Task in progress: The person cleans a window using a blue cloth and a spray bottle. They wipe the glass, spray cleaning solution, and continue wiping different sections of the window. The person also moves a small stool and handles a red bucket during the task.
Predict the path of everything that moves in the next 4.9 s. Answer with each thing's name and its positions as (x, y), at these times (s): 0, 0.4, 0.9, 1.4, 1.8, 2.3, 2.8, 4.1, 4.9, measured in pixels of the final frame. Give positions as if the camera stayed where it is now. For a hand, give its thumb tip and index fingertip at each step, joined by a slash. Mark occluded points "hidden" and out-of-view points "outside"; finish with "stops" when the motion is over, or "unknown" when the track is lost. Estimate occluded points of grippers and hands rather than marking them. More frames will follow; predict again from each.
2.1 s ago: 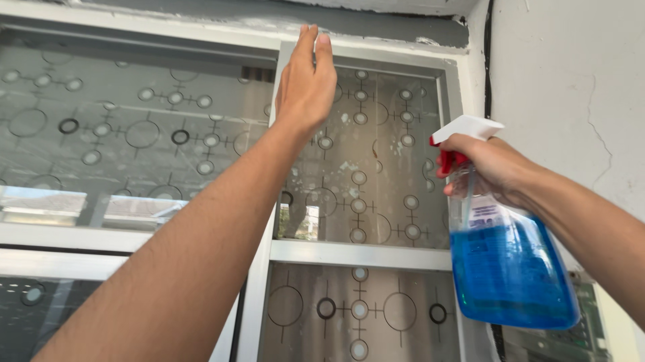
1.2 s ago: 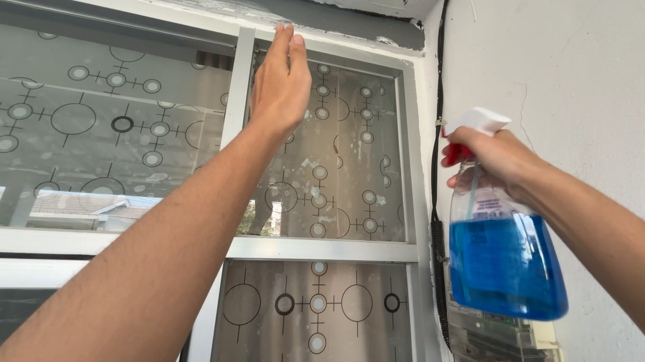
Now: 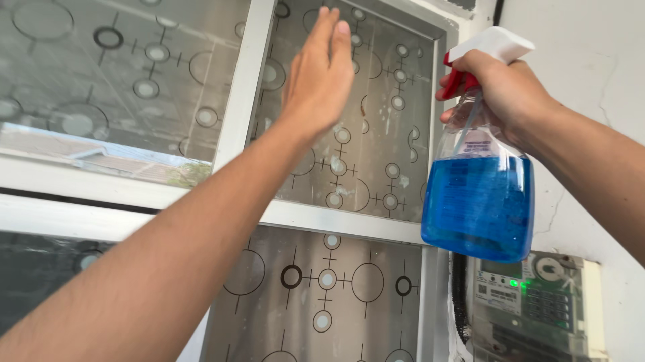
spray bottle with blue liquid: (480, 161) (475, 167) (489, 188) (498, 193) (455, 132) (344, 56) (178, 34) (199, 107) (268, 140)
left hand: (341, 27)/(332, 8) (331, 71)/(324, 52) (299, 37)/(293, 20) outside outside outside outside outside outside
right hand: (461, 63)/(447, 76) (453, 73)/(443, 83) (466, 93)/(453, 108) (478, 86)/(459, 102) (467, 30)/(451, 47) outside outside outside/(154, 13) (236, 44)/(225, 64)

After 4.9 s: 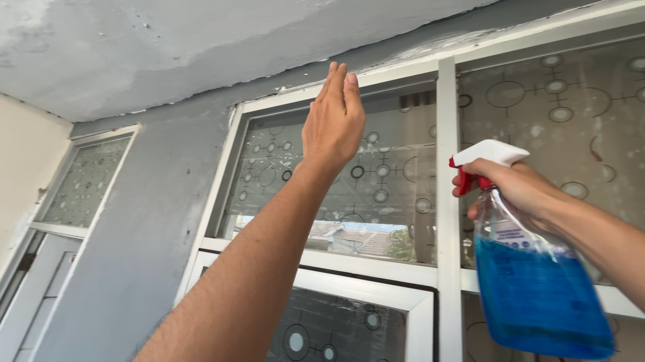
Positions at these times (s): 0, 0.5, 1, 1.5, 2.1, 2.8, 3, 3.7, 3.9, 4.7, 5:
spray bottle with blue liquid: (524, 256) (509, 275) (545, 294) (454, 260) (443, 227) (504, 195) (469, 190) (522, 181) (545, 183) (599, 193) (602, 116)
left hand: (350, 75)/(339, 65) (351, 80)/(340, 70) (349, 88)/(339, 77) (337, 94)/(327, 84) (317, 89)/(307, 80) (329, 72)/(320, 60) (329, 75)/(319, 62) (331, 64)/(322, 54) (332, 58)/(323, 48) (353, 47)/(345, 35) (350, 43)/(343, 30)
right hand: (467, 165)/(457, 182) (465, 182)/(455, 194) (489, 202)/(483, 221) (423, 175)/(415, 186) (423, 147)/(415, 161) (490, 108)/(480, 119) (458, 104)/(452, 110) (517, 91)/(509, 100) (530, 87)/(520, 102) (566, 86)/(555, 100) outside/(587, 8)

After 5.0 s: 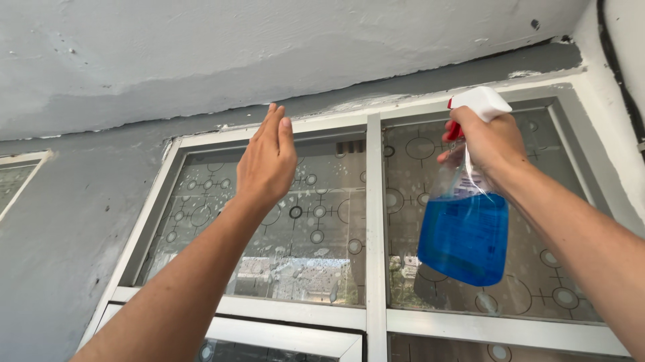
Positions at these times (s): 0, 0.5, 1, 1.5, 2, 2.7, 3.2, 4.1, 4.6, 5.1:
spray bottle with blue liquid: (468, 196) (499, 215) (557, 169) outside outside hidden hidden hidden hidden hidden
left hand: (284, 121)/(280, 109) (290, 123)/(287, 111) (317, 137)/(315, 122) (351, 153)/(349, 139) (425, 243)/(427, 215) outside outside unknown
right hand: (455, 115)/(450, 122) (482, 129)/(476, 142) (539, 79)/(534, 101) (616, 147)/(613, 171) outside outside unknown

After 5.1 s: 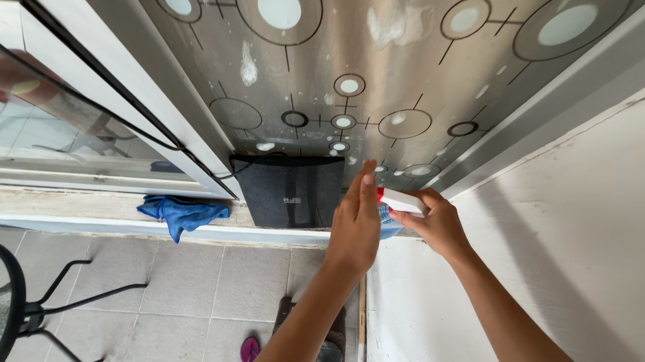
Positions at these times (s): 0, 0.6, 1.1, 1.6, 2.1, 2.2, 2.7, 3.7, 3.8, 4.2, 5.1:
spray bottle with blue liquid: (395, 211) (393, 211) (391, 210) (380, 226) (380, 226) (380, 226) (380, 226) hidden hidden hidden hidden
blue cloth: (181, 213) (181, 213) (181, 213) (181, 213) (181, 213) (181, 213) (181, 213) (196, 206) (198, 205) (174, 216) outside
left hand: (366, 175)/(372, 164) (363, 185)/(369, 175) (360, 191)/(365, 182) (269, 194)/(283, 179) (105, 249)/(138, 224) (84, 262)/(119, 236) (48, 280)/(88, 256) (44, 275)/(81, 255) (41, 275)/(80, 254) (34, 278)/(75, 256) outside
right hand: (392, 215)/(401, 202) (387, 213)/(395, 194) (387, 216)/(400, 192) (356, 209)/(360, 184) (173, 236)/(174, 226) (160, 241)/(161, 233) (149, 234)/(150, 227) (205, 224)/(202, 212) (207, 223)/(206, 209) (187, 219)/(187, 209) outside

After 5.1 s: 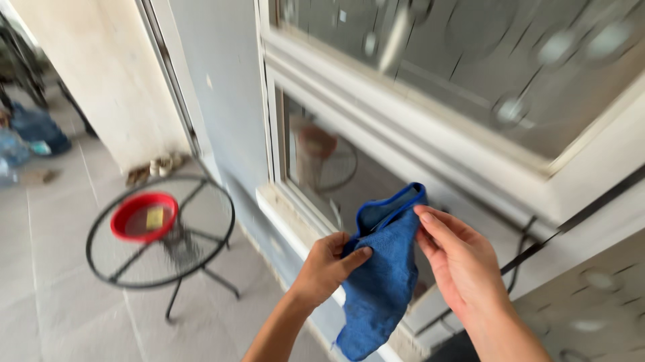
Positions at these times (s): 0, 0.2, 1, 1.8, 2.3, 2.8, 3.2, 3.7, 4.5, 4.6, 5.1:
blue cloth: (381, 271) (415, 231) hidden hidden hidden hidden hidden hidden hidden hidden hidden
left hand: (370, 248)/(361, 255) (403, 192)/(395, 189) unknown
right hand: (432, 220)/(424, 212) (497, 191)/(479, 176) unknown

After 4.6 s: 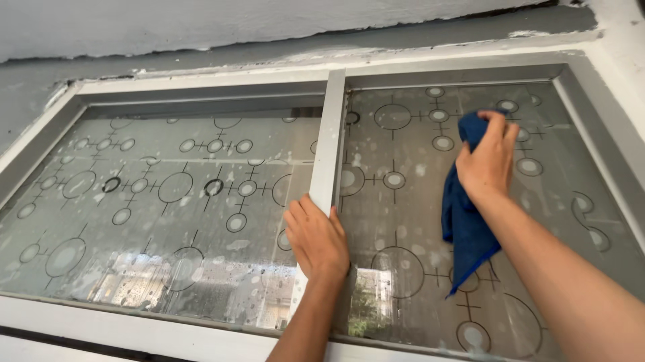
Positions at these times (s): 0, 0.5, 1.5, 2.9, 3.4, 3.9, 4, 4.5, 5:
blue cloth: (467, 206) (425, 199) (460, 162) (393, 149) (429, 135) (452, 154) (484, 153) (440, 168) (541, 180)
left hand: (334, 207)/(312, 199) (351, 202)/(324, 188) (340, 185)/(319, 156) (340, 186)/(323, 156) (345, 185)/(327, 155) (345, 190)/(329, 160) (345, 191)/(328, 160) (349, 194)/(332, 165) (347, 197)/(330, 170)
right hand: (466, 142)/(484, 112) (399, 148)/(409, 131) (440, 125)/(449, 100) (383, 129)/(372, 102) (410, 123)/(408, 102) (450, 139)/(439, 112) (484, 140)/(475, 111) (431, 158)/(413, 139) (527, 165)/(516, 135)

